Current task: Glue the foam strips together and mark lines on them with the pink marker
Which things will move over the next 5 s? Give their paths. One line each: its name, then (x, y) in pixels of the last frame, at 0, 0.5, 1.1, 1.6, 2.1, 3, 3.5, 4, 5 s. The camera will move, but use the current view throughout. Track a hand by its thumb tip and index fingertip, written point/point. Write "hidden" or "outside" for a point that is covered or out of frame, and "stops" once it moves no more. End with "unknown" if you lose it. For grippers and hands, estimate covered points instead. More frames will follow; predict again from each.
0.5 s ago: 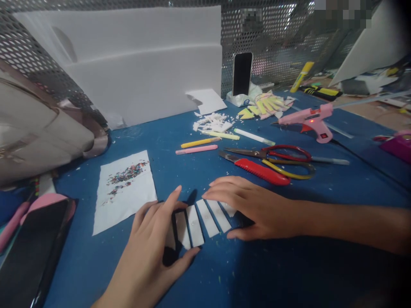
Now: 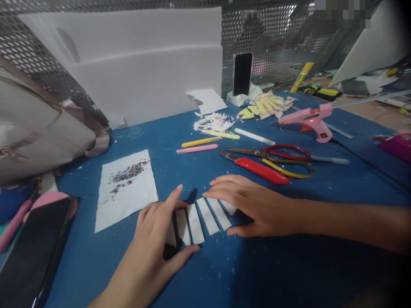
pink marker: (198, 149) (198, 149) (198, 149) (198, 149) (194, 150) (213, 113) (223, 185) (214, 191) (212, 195)
left hand: (187, 235)/(181, 189) (189, 235)/(183, 190) (189, 234)/(183, 190) (189, 235)/(185, 192) (178, 242)/(189, 215) (173, 250)/(197, 239) (219, 277)/(237, 256) unknown
right hand: (229, 240)/(205, 198) (229, 240)/(205, 199) (229, 238)/(205, 199) (227, 231)/(207, 192) (201, 151)/(198, 150) (208, 119)/(215, 121) (217, 203)/(226, 212) (207, 201)/(208, 214) (205, 207)/(208, 214)

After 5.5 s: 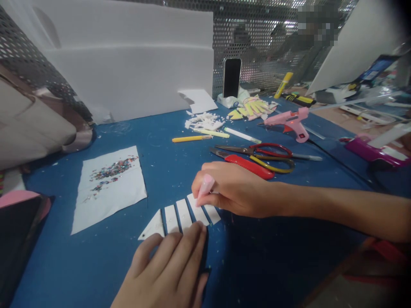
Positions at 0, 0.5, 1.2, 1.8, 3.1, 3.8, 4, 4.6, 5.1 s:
pink marker: (204, 189) (202, 201) (204, 185) (204, 187) (204, 189) (204, 187) (204, 186) (205, 187) (206, 183)
right hand: (196, 203)/(201, 207) (191, 209)/(200, 211) (195, 193)/(200, 207) (197, 197)/(200, 205) (197, 200)/(200, 204) (197, 196)/(202, 205) (197, 196)/(202, 204) (198, 195)/(205, 207) (200, 194)/(209, 203)

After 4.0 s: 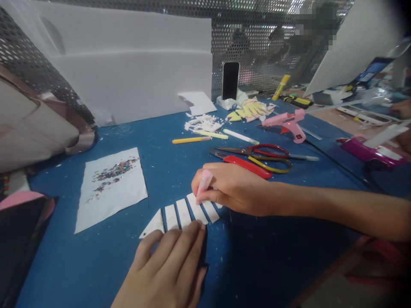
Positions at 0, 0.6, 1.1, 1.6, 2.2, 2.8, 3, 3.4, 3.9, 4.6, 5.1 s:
pink marker: (203, 186) (203, 186) (205, 182) (205, 182) (209, 174) (209, 174) (210, 173) (210, 174) (210, 173) (212, 172) (210, 177)
left hand: (203, 259)/(207, 232) (203, 259)/(207, 233) (195, 257)/(206, 231) (194, 258)/(207, 231) (187, 208)/(190, 197) (192, 203)/(199, 184) (192, 202)/(201, 180) (189, 204)/(204, 177) (187, 205)/(202, 174) (189, 206)/(200, 181) (187, 206)/(200, 185)
right hand: (196, 195)/(201, 203) (197, 194)/(204, 205) (199, 193)/(208, 202) (199, 192)/(205, 203) (202, 174)/(206, 178) (203, 175)/(205, 177) (203, 176)/(206, 177) (203, 178)/(207, 178) (204, 176)/(209, 178) (206, 172)/(208, 177) (205, 178)/(206, 186)

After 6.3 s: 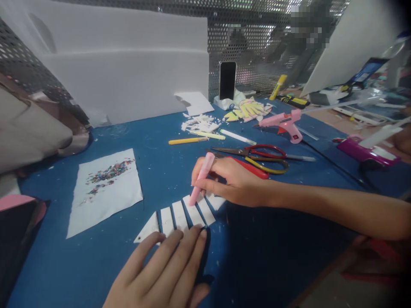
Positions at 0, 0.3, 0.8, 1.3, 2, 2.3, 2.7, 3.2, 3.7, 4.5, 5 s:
pink marker: (202, 179) (198, 184) (199, 191) (198, 186) (199, 186) (198, 188) (197, 190) (195, 194) (195, 194) (200, 191) (201, 187)
left hand: (204, 273)/(206, 240) (200, 262)/(203, 235) (200, 259)/(203, 234) (200, 260)/(204, 235) (200, 258)/(205, 235) (200, 262)/(204, 236) (200, 260)/(204, 236) (201, 260)/(205, 234) (197, 257)/(201, 233) stops
right hand: (194, 185)/(198, 197) (191, 192)/(198, 208) (192, 203)/(192, 212) (191, 195)/(197, 208) (192, 195)/(194, 209) (192, 198)/(191, 209) (190, 202)/(192, 211) (189, 203)/(193, 211) (187, 210)/(192, 214) (192, 205)/(194, 208) (194, 203)/(196, 209)

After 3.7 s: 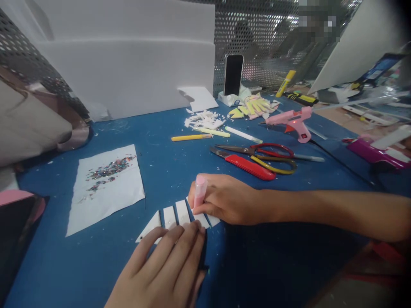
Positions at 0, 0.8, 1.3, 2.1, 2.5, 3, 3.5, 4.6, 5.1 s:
pink marker: (200, 194) (206, 191) (207, 187) (202, 199) (200, 193) (200, 198) (199, 191) (201, 191) (204, 189)
right hand: (191, 211)/(196, 214) (199, 207)/(199, 209) (200, 204)/(202, 210) (194, 213)/(198, 215) (192, 211)/(200, 213) (192, 212)/(199, 215) (192, 209)/(196, 212) (195, 208)/(198, 214) (198, 209)/(200, 216)

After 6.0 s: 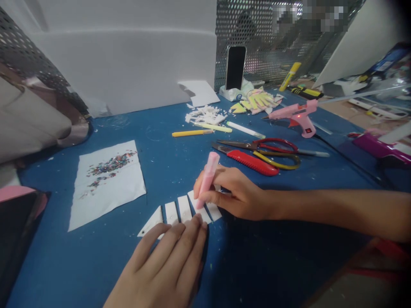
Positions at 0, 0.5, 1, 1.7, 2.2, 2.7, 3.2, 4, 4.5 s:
left hand: (199, 258)/(208, 231) (199, 256)/(208, 230) (198, 259)/(208, 230) (190, 256)/(204, 245) (172, 234)/(174, 227) (182, 241)/(186, 241) (176, 238)/(187, 237) (168, 226)/(178, 244) (210, 278)/(212, 243)
right hand: (198, 199)/(207, 212) (201, 200)/(204, 211) (199, 208)/(200, 210) (196, 209)/(203, 212) (198, 208)/(202, 212) stops

